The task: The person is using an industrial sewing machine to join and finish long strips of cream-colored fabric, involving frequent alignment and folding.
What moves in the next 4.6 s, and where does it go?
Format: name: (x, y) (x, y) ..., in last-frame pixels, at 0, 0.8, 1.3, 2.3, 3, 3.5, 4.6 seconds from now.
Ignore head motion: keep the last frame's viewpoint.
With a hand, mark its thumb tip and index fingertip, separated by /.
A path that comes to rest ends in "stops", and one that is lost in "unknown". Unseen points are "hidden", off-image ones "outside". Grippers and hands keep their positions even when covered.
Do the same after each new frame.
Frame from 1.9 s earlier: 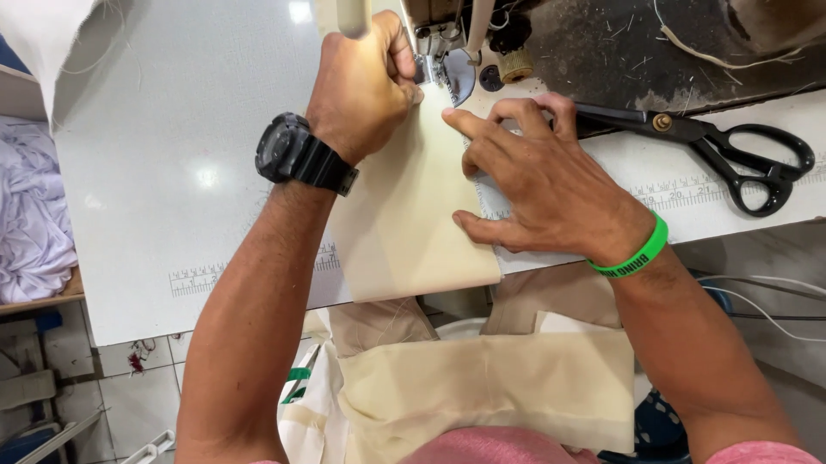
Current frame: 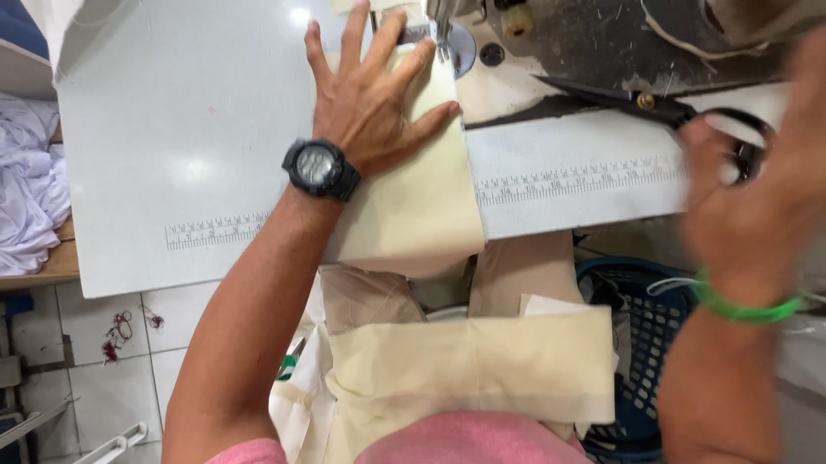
long cream fabric strip: (410, 187) (423, 209) (424, 268) (407, 261) (429, 266) (411, 249) (405, 234)
left hand: (457, 111)/(427, 49) (461, 221)/(445, 173) (468, 237)/(450, 202) (467, 381)/(464, 356) (450, 220)/(446, 201) (457, 203)/(440, 177) (474, 219)/(442, 173)

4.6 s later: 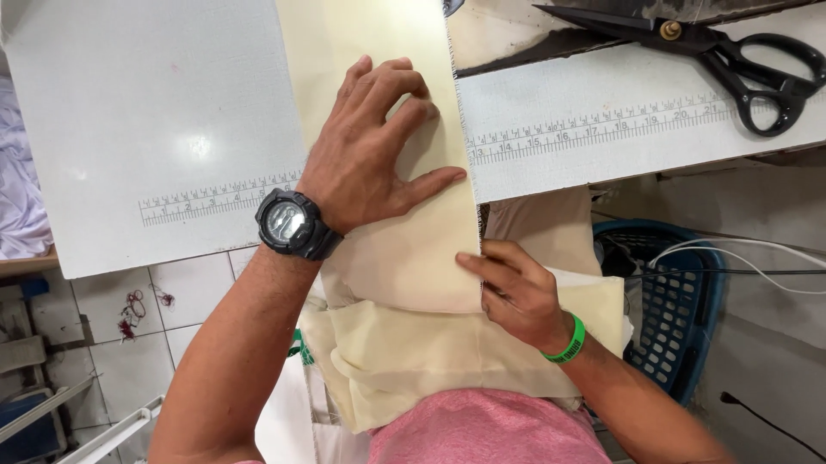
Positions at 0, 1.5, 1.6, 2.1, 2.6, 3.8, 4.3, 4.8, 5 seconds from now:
long cream fabric strip: (394, 193) (390, 143) (386, 136) (384, 105) (386, 97) (394, 155) (398, 164) (397, 154) (398, 154)
left hand: (467, 171)/(429, 119) (452, 105)/(426, 51) (450, 97)/(424, 38) (439, 31)/outside unknown
right hand: (491, 275)/(469, 258) (464, 214)/(451, 203) (460, 202)/(448, 190) (454, 129)/(439, 130) (466, 80)/(430, 84) (463, 299)/(518, 317) (463, 297)/(516, 312) (490, 285)/(498, 240) (499, 278)/(475, 266)

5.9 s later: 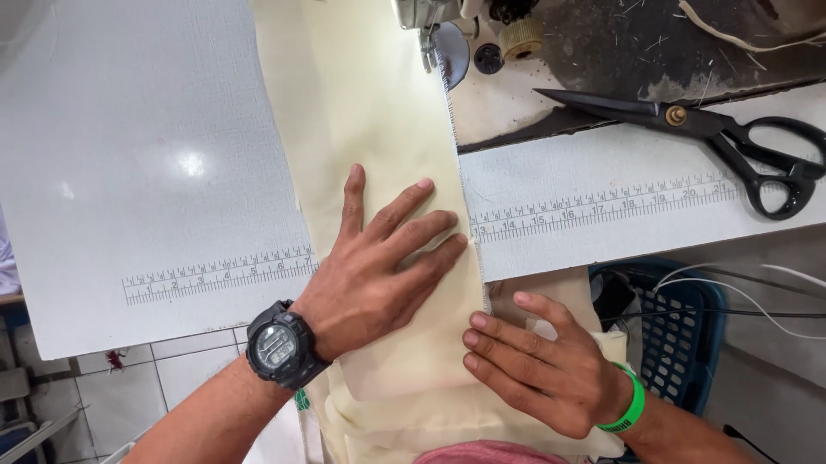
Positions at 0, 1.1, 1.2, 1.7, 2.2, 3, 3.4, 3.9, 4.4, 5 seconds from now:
long cream fabric strip: (381, 174) (388, 199) (388, 214) (392, 209) (389, 239) (394, 225) (386, 220) (392, 216) (402, 259) (399, 252)
left hand: (447, 260)/(460, 244) (429, 179)/(447, 161) (427, 167)/(444, 152) (416, 121)/(428, 108) (439, 171)/(439, 136) (432, 136)/(423, 108) (423, 133)/(413, 95) (396, 355)/(334, 298) (433, 378)/(424, 387) (400, 387)/(381, 357)
right hand: (491, 374)/(469, 360) (473, 284)/(455, 275) (471, 268)/(453, 263) (472, 213)/(445, 221) (462, 219)/(439, 219) (459, 180)/(431, 182) (470, 189)/(425, 175) (471, 346)/(502, 256) (477, 371)/(493, 374) (466, 379)/(522, 397)

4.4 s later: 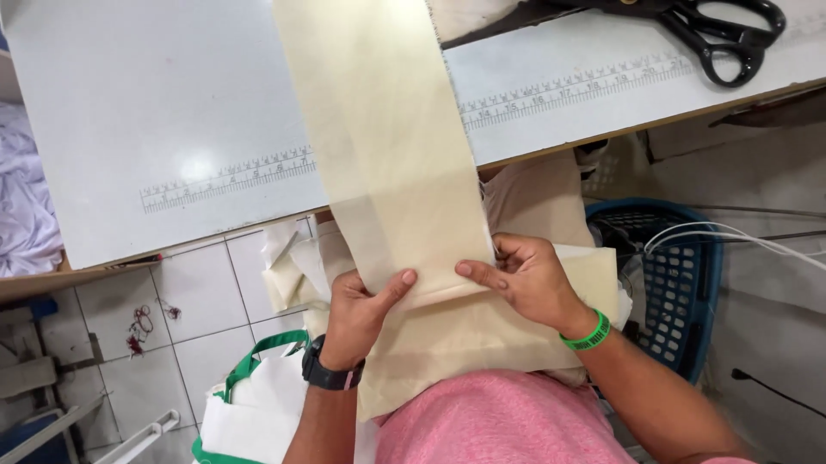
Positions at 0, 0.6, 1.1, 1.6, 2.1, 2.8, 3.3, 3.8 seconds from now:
long cream fabric strip: (387, 155) (384, 150) (391, 152) (363, 100) (353, 78) (356, 67) (368, 116) (378, 122)
left hand: (422, 266)/(415, 277) (393, 278)/(376, 261) (428, 118)/(409, 98) (438, 141)/(413, 119) (420, 127)/(415, 115) (411, 94)/(404, 78) (402, 44)/(391, 30) (392, 9)/outside
right hand: (466, 270)/(482, 273) (456, 278)/(509, 288) (450, 279)/(505, 281) (462, 231)/(466, 212) (449, 186)/(446, 162) (419, 134)/(441, 129) (402, 97)/(432, 76) (438, 113)/(436, 73)

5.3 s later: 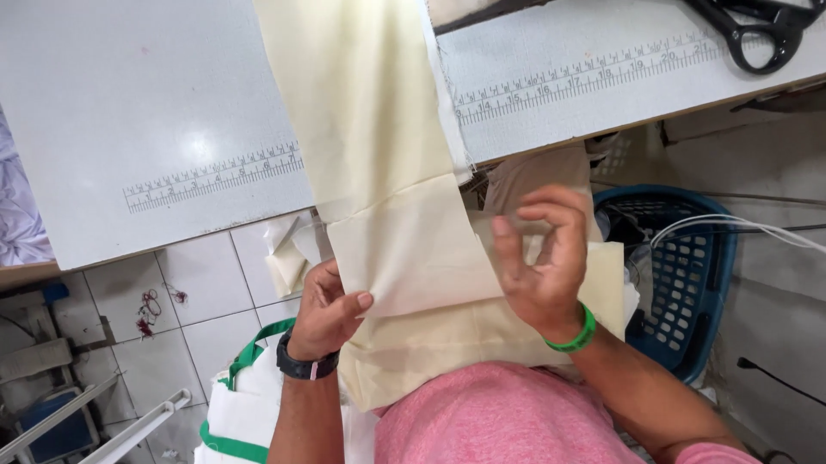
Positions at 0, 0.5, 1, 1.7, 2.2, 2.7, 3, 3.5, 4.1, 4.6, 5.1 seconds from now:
long cream fabric strip: (381, 155) (378, 155) (370, 118) (352, 102) (354, 73) (348, 68) (349, 67) (341, 62) (342, 39) (335, 11) (343, 16)
left hand: (376, 294)/(371, 283) (398, 298)/(389, 292) (361, 211)/(362, 221) (432, 198)/(416, 173) (413, 171)/(417, 172) (421, 166)/(422, 180) (422, 170)/(414, 179) (415, 172)/(412, 178) (426, 159)/(414, 165) (416, 120)/(407, 116) (397, 96)/(401, 81)
right hand: (501, 218)/(515, 208) (469, 241)/(480, 249) (458, 226)/(476, 228) (445, 237)/(466, 249) (463, 197)/(469, 169) (450, 195)/(472, 174) (449, 191)/(461, 168) (439, 189)/(460, 174) (434, 195)/(471, 176) (410, 168)/(455, 126) (401, 165)/(432, 80)

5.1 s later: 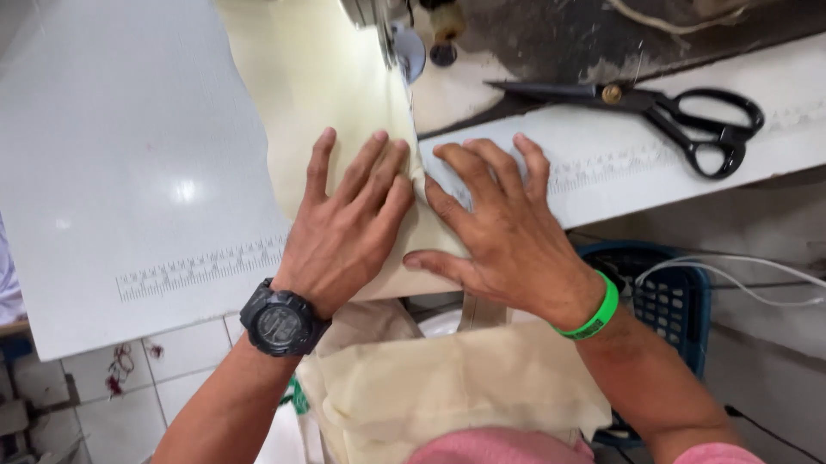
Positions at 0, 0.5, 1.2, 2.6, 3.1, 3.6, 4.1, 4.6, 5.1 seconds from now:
long cream fabric strip: (348, 129) (342, 151) (343, 143) (354, 167) (363, 185) (371, 198) (381, 233) (383, 259) (389, 286)
left hand: (398, 196)/(400, 180) (397, 224)/(391, 230) (411, 219)/(398, 221) (384, 157)/(376, 142) (368, 127)/(356, 105) (410, 326)/(376, 283) (431, 339)/(416, 337) (405, 333)/(397, 334) (408, 364)/(398, 368)
right hand: (402, 262)/(430, 183) (421, 289)/(431, 223) (423, 282)/(435, 222) (390, 222)/(415, 138) (382, 200)/(406, 105) (452, 295)/(478, 216) (457, 317)/(474, 324) (458, 343)/(466, 348) (474, 359)/(483, 363)

